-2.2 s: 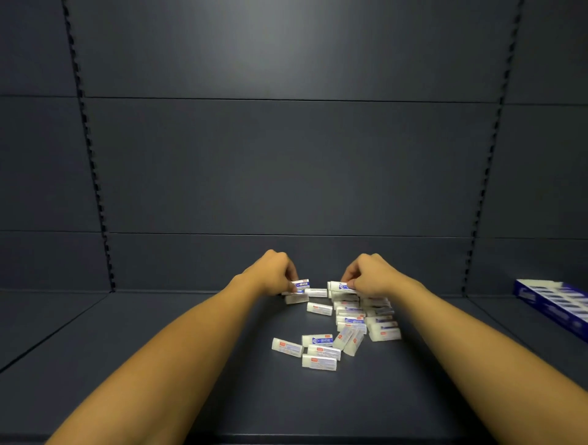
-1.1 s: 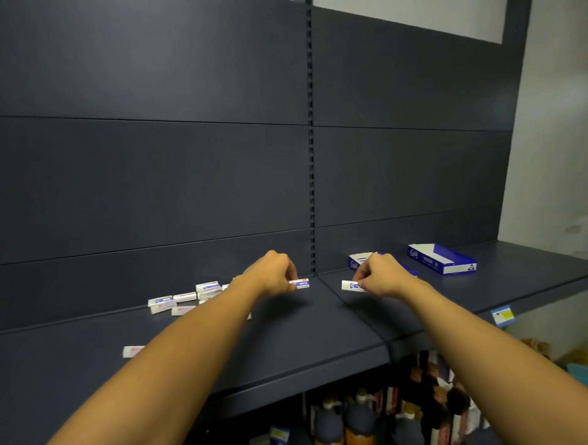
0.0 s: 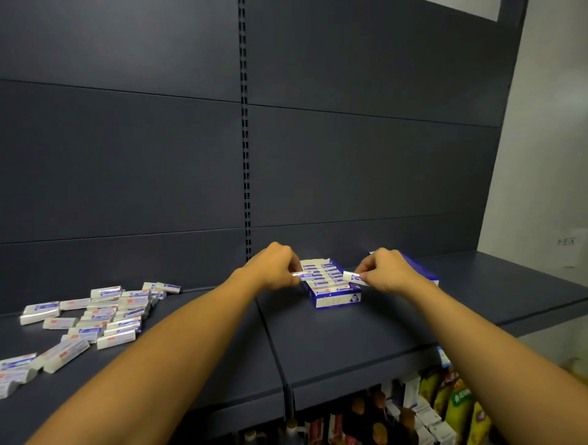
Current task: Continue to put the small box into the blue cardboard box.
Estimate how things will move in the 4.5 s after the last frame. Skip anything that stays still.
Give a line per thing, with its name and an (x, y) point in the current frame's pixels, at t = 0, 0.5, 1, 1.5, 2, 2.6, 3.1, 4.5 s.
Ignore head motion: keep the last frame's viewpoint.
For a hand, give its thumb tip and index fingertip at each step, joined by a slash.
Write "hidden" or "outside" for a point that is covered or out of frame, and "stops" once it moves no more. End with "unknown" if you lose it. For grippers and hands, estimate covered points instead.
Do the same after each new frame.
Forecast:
small white and blue box: (302, 274) (315, 267) (323, 279) (325, 287) (325, 288) (321, 288) stops
small white and blue box: (355, 278) (340, 264) (336, 265) (334, 270) (337, 270) (342, 279) (343, 283) (343, 284)
left hand: (300, 280)/(298, 274) (315, 271)/(314, 264) (322, 281)/(320, 272) (321, 286)/(320, 280) (322, 283)/(320, 281) (300, 267)/(305, 261) (299, 267)/(304, 260) (288, 273)/(294, 266)
right hand: (362, 275)/(357, 277) (346, 258)/(340, 260) (340, 262)/(335, 261) (336, 266)/(331, 263) (339, 267)/(334, 263) (343, 274)/(338, 273) (343, 280)/(341, 277) (339, 264)/(339, 264)

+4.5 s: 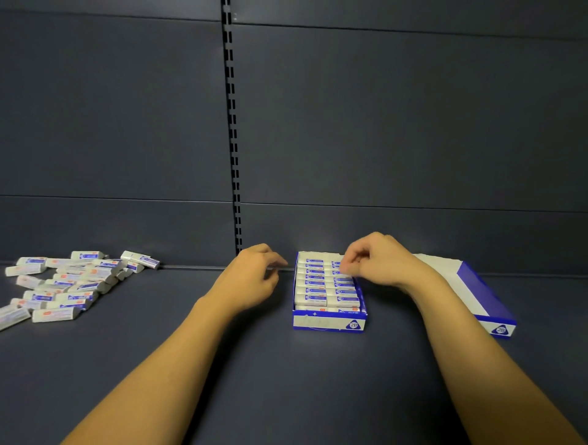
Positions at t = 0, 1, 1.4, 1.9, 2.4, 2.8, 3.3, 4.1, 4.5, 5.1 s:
left hand: (272, 270)/(284, 262) (125, 280)/(120, 269) outside outside outside outside (8, 266)/(25, 260) (11, 285)/(12, 280) (11, 286)/(23, 281) (13, 286)/(25, 282)
right hand: (343, 270)/(343, 271) (248, 287)/(250, 272) (150, 300)/(149, 280) (12, 324)/(30, 302) (37, 276)/(37, 262) (57, 265)/(48, 250) (68, 263)/(62, 254) (65, 277)/(58, 276) (58, 287)/(54, 288) (53, 285)/(47, 287)

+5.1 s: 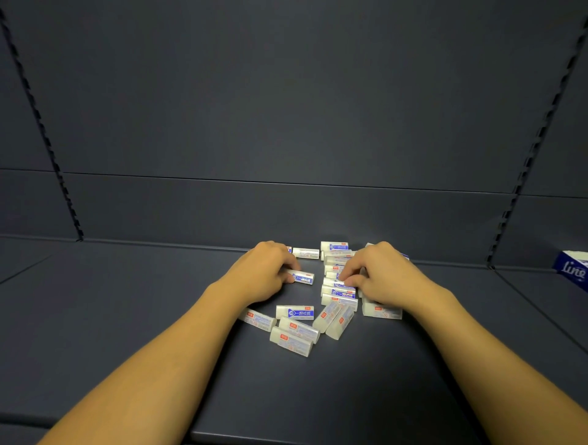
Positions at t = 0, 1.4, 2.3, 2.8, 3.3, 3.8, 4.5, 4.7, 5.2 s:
small white and blue box: (302, 277) (308, 262) (356, 293) (435, 304) outside outside outside outside outside
small white and blue box: (340, 287) (350, 261) (421, 293) (568, 334) outside outside outside outside outside
left hand: (291, 276)/(299, 272) (299, 266)/(300, 256) (343, 289)/(335, 278) (421, 310)/(425, 292) (584, 331)/(569, 307) outside outside outside outside
right hand: (347, 278)/(340, 279) (353, 264)/(347, 254) (416, 300)/(419, 282) (579, 336)/(576, 321) outside outside outside outside outside

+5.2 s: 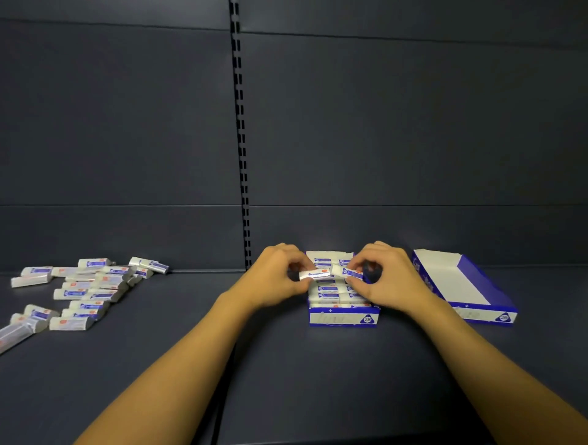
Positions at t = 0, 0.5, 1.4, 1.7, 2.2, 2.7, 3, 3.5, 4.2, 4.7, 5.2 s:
small white and blue box: (315, 274) (320, 283) (333, 303) (332, 303) (330, 302) (330, 302) (330, 304) (331, 304) (331, 304) (325, 303) (325, 303)
small white and blue box: (348, 273) (353, 282) (359, 288) (360, 288) (354, 299) (352, 302) (352, 303) (351, 304) (352, 303) (357, 303) (357, 303)
left hand: (310, 282)/(313, 269) (315, 288)/(320, 279) (327, 301)/(331, 294) (323, 303)/(328, 295) (323, 301)/(323, 297) (322, 300)/(323, 297) (323, 301)/(323, 297) (323, 302)/(325, 297) (323, 304)/(324, 298) (311, 264)/(316, 268) (296, 256)/(293, 251)
right hand: (346, 282)/(348, 270) (353, 290)/(355, 275) (359, 291)/(361, 281) (360, 292)/(362, 282) (358, 302)/(358, 292) (357, 304)/(355, 293) (356, 303)/(353, 293) (357, 303)/(356, 297) (357, 303)/(358, 297) (360, 257)/(358, 259) (360, 265)/(367, 247)

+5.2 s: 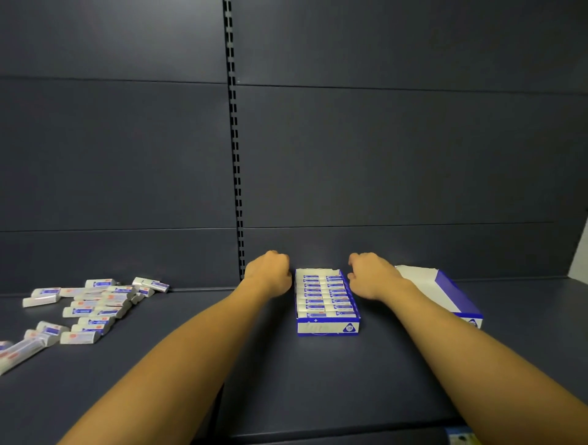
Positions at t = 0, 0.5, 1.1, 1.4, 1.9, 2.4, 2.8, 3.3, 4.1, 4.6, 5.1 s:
blue cardboard box filled with small boxes: (325, 302) (325, 302) (326, 302) (326, 302) (361, 283) (459, 270) (517, 284) (489, 292) (415, 297) stops
empty blue cardboard box: (439, 295) (439, 295) (439, 295) (439, 295) (439, 295) (439, 295) (439, 295) (439, 295) (439, 295) (439, 295) (333, 300)
left hand: (286, 273)/(283, 269) (275, 282)/(272, 281) (297, 293)/(292, 301) (300, 292)/(294, 299) (334, 270)/(325, 270) (436, 260)/(418, 256) (491, 282)/(469, 270) (463, 286)/(444, 276) (393, 296)/(377, 284) (351, 262)/(349, 268) (303, 282)/(300, 297)
right hand: (344, 280)/(350, 264) (352, 289)/(358, 276) (350, 294)/(352, 303) (347, 295)/(351, 304) (384, 276)/(387, 283) (472, 265)/(479, 268) (530, 278)/(536, 282) (503, 285)/(505, 290) (430, 288)/(432, 292) (421, 263)/(422, 269) (360, 283)/(360, 283)

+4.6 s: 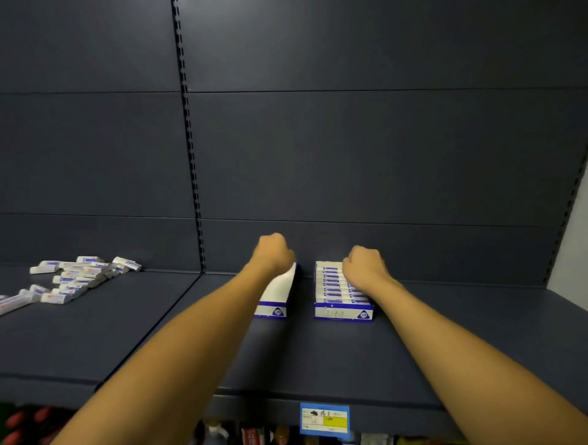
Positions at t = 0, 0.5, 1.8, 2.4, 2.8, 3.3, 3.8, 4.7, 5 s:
empty blue cardboard box: (277, 294) (256, 287) (270, 278) stops
left hand: (281, 252)/(280, 258) (238, 268)/(236, 282) (52, 273)/(54, 286) outside outside (7, 269)/(22, 263) (28, 263)/(40, 259) (32, 270)/(43, 260) (28, 265)/(39, 259)
right hand: (348, 258)/(352, 264) (288, 273)/(293, 274) (167, 276)/(170, 265) (21, 287)/(33, 280) (18, 280)/(28, 278) (66, 260)/(70, 256) (71, 261)/(75, 257) (73, 261)/(74, 259) (56, 278)/(60, 274)

